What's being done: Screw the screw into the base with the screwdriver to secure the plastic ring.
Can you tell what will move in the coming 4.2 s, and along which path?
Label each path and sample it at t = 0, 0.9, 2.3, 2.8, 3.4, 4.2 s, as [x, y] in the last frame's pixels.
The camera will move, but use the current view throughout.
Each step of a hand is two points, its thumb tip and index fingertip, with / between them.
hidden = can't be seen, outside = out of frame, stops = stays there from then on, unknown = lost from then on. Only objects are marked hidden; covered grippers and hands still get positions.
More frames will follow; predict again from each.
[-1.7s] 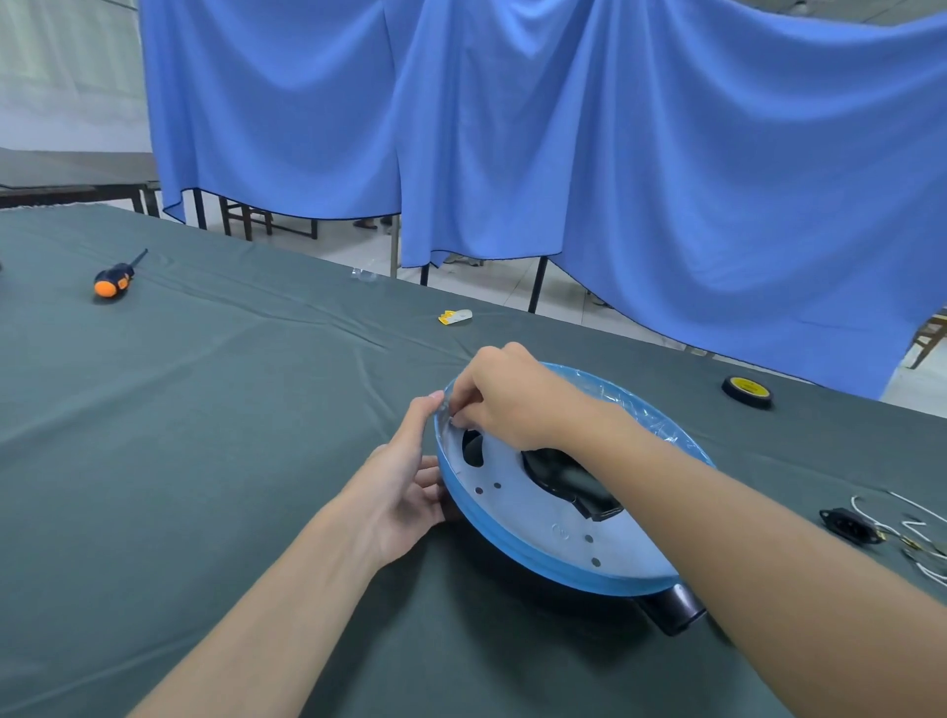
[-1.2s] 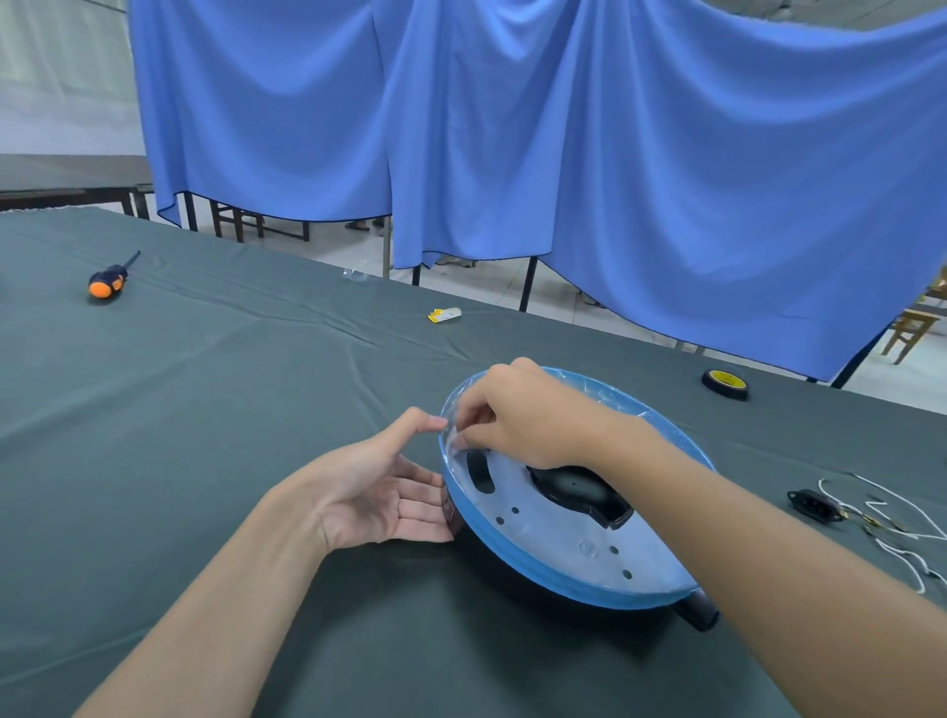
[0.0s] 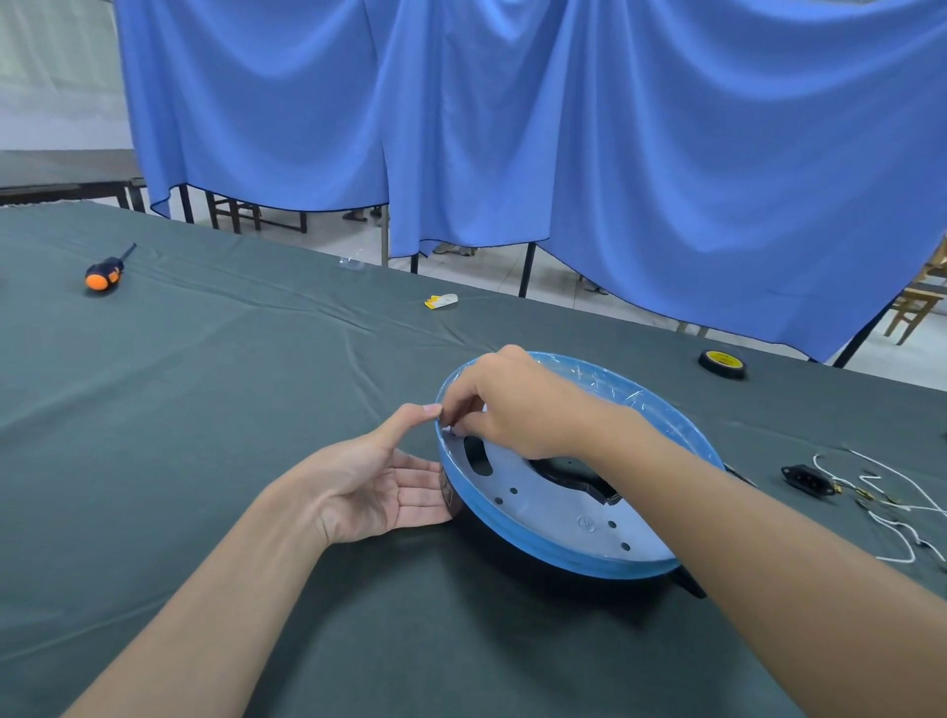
round blue metal base with black plastic ring: [577, 477] [576, 475] [517, 429] [561, 485] [581, 491] [574, 497]
yellow-handled screwdriver: hidden hidden [694, 522] [629, 352] [517, 325] [484, 346]
small silver screw: [448, 429] [448, 428] [454, 448] stops
left hand: [453, 422]/[457, 478] [454, 423]/[455, 478] [419, 397]/[411, 455] [448, 431]/[428, 471] [464, 373]/[441, 458] [460, 405]/[417, 473]
right hand: [455, 419]/[440, 429] [453, 421]/[444, 431] [687, 487]/[697, 470] [601, 339]/[624, 333] [500, 295]/[513, 270] [476, 314]/[480, 283]

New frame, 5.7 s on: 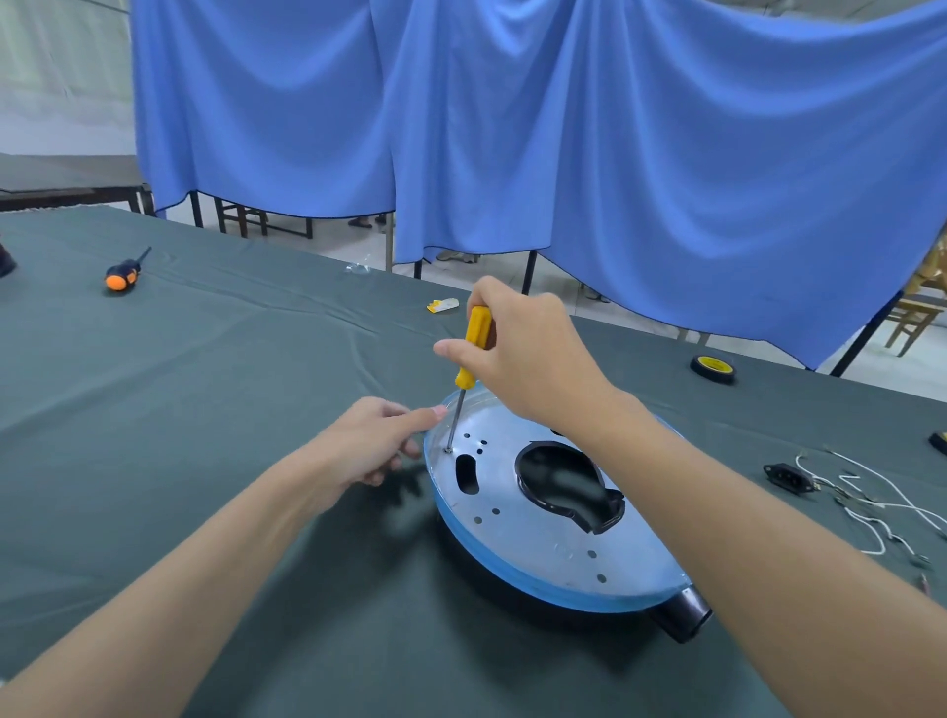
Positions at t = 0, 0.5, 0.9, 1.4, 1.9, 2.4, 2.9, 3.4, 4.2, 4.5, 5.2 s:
left hand: [448, 407]/[436, 440] [473, 416]/[468, 417] [471, 416]/[477, 411] [470, 412]/[475, 412] [476, 408]/[473, 395] [471, 404]/[463, 379] [471, 413]/[463, 412] [457, 402]/[455, 420] [458, 397]/[465, 410] [464, 407]/[461, 426] [465, 409]/[460, 425]
right hand: [436, 339]/[479, 328] [431, 324]/[487, 339] [443, 330]/[474, 329] [430, 343]/[459, 335] [438, 338]/[467, 337] [436, 334]/[466, 331] [439, 325]/[486, 339] [434, 343]/[450, 336] [439, 354]/[454, 347] [431, 342]/[476, 347] [434, 340]/[474, 350]

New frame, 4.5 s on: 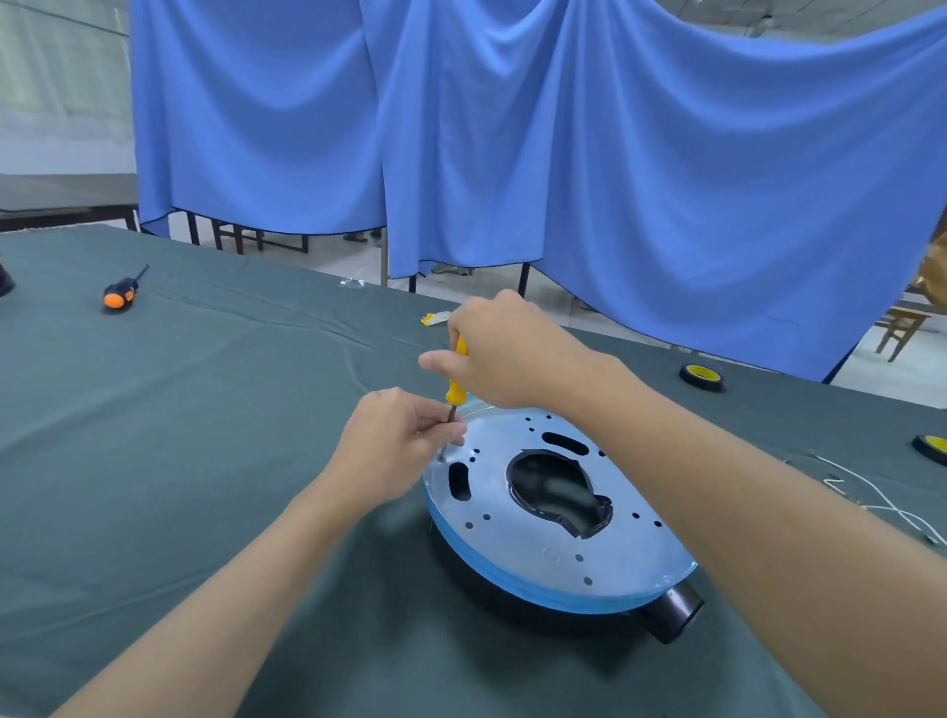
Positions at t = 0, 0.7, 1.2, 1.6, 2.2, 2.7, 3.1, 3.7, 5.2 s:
yellow-handled screwdriver: [457, 385] [460, 381] [458, 385] [446, 391] [465, 394] [451, 387] [469, 394] [456, 388] [475, 403]
left hand: [456, 417]/[453, 436] [457, 419]/[452, 435] [450, 418]/[459, 425] [461, 424]/[465, 435] [461, 417]/[466, 439] [453, 411]/[464, 435] [465, 423]/[469, 442] [456, 414]/[462, 435] [470, 425]/[482, 438]
right hand: [422, 355]/[465, 359] [425, 353]/[463, 362] [422, 363]/[443, 358] [452, 362]/[450, 362] [458, 358]/[479, 379] [438, 361]/[464, 370] [472, 354]/[485, 381] [452, 387]/[463, 388] [459, 402]/[491, 410]

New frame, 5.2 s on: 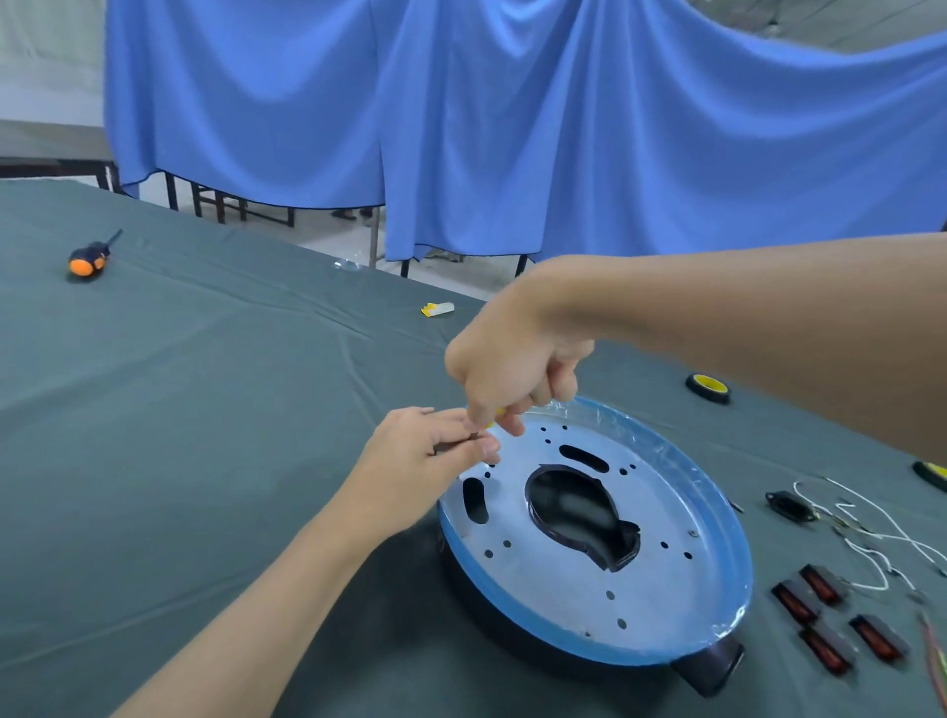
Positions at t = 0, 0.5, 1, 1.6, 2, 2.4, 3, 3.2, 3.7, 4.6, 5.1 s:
yellow-handled screwdriver: [499, 415] [468, 399] [477, 404] [471, 411] [486, 417] [481, 406] [496, 404] [499, 407] [531, 398] [540, 383] [521, 391]
left hand: [490, 438]/[502, 453] [485, 427]/[494, 445] [435, 416]/[426, 475] [441, 410]/[412, 458] [437, 408]/[412, 456] [436, 407]/[413, 461] [436, 404]/[415, 458] [438, 404]/[412, 460] [443, 484]/[446, 483] [479, 441]/[463, 467] [473, 442]/[460, 468]
right hand: [482, 414]/[518, 424] [465, 417]/[479, 415] [457, 395]/[487, 402] [484, 377]/[491, 404] [498, 394]/[524, 393] [484, 403]/[516, 404] [488, 399]/[484, 427] [483, 408]/[486, 417] [527, 395]/[530, 416] [528, 363]/[537, 336] [507, 373]/[510, 348]

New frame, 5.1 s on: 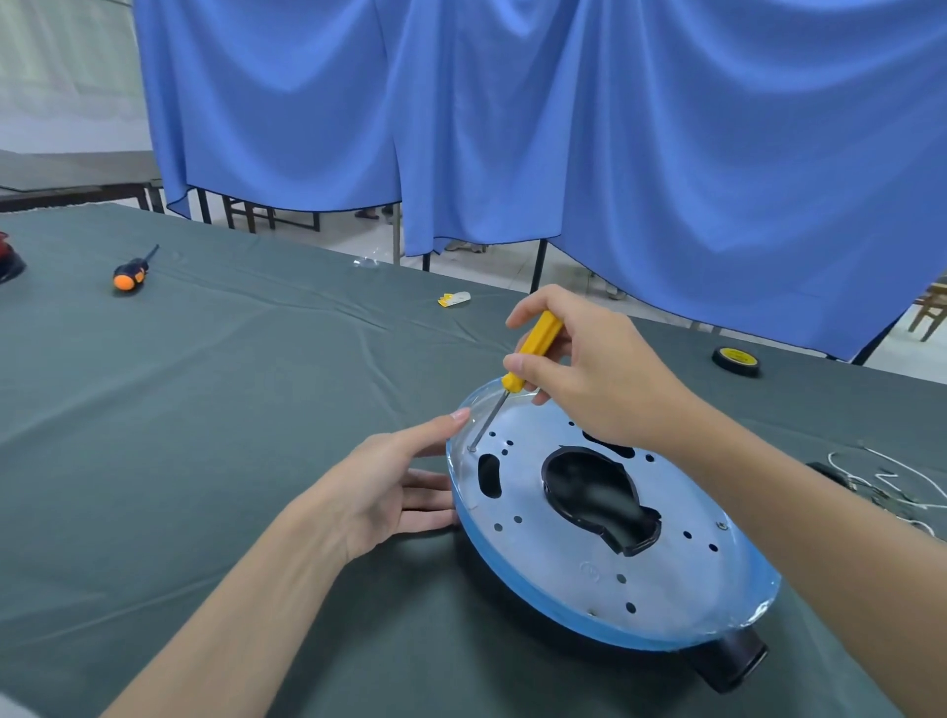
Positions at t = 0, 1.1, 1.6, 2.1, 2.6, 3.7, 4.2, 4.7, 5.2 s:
round blue metal base with black plastic ring: [605, 509] [608, 508] [610, 508] [608, 508] [610, 510] [583, 421] [567, 309] [526, 318] [510, 415]
yellow-handled screwdriver: [521, 370] [500, 370] [504, 378] [472, 389] [493, 373] [684, 365] [723, 391] [700, 446] [652, 504]
left hand: [478, 422]/[472, 449] [476, 424]/[478, 454] [475, 422]/[477, 453] [474, 422]/[477, 452] [473, 427]/[476, 453] [476, 321]/[444, 315] [488, 286]/[495, 251] [466, 352]/[513, 345] [506, 453]/[505, 450]
right hand: [507, 353]/[508, 329] [475, 361]/[489, 370] [483, 356]/[535, 384] [447, 373]/[492, 372] [475, 351]/[518, 342] [702, 343]/[694, 343] [733, 376]/[707, 387] [698, 433]/[659, 430] [642, 511]/[671, 530]

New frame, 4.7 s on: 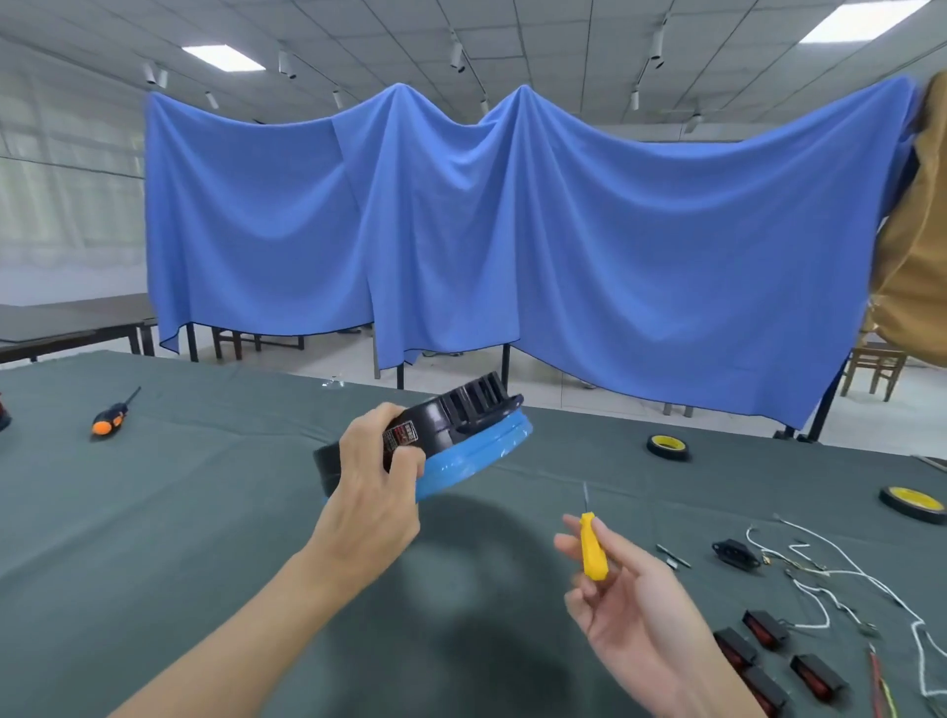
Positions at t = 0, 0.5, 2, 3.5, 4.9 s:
round blue metal base with black plastic ring: [428, 441] [428, 525] [428, 536] [436, 528] [435, 530]
yellow-handled screwdriver: [590, 537] [573, 598] [606, 605] stops
small silver screw: hidden [668, 563] hidden [506, 517] hidden
left hand: [381, 474]/[415, 466] [425, 561]/[425, 559] [487, 543]/[482, 547] [508, 536]/[496, 525] [510, 569]/[499, 526]
right hand: [581, 525]/[556, 526] [563, 606]/[587, 623] [673, 538]/[657, 527] [515, 503]/[508, 505] [569, 501]/[558, 490]

